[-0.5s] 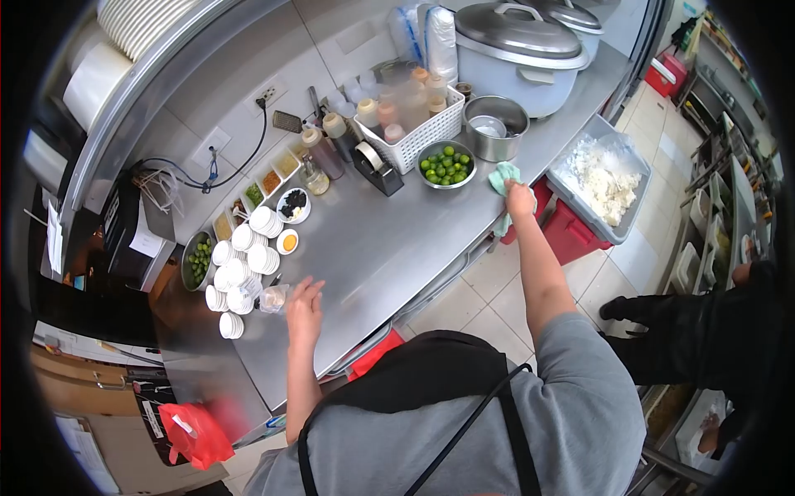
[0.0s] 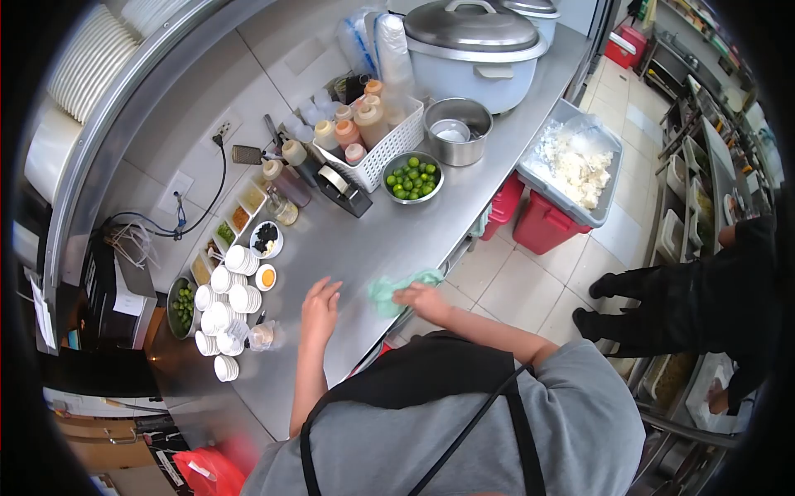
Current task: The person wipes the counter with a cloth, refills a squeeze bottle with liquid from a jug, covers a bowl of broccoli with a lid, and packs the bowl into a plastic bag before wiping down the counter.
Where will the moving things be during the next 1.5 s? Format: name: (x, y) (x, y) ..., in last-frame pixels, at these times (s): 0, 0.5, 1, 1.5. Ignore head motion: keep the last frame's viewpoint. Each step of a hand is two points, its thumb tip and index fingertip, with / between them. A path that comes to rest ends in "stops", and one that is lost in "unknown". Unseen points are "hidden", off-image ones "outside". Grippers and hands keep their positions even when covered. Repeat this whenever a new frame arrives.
mint green cleaning cloth: (395, 291) (521, 187) (507, 145) (540, 101)
left hand: (333, 296)/(336, 284) (334, 280)/(336, 269) (396, 188)/(396, 178) (419, 180)/(418, 171)
right hand: (411, 298)/(399, 293) (523, 189)/(521, 184) (518, 165)/(503, 151) (532, 111)/(528, 102)

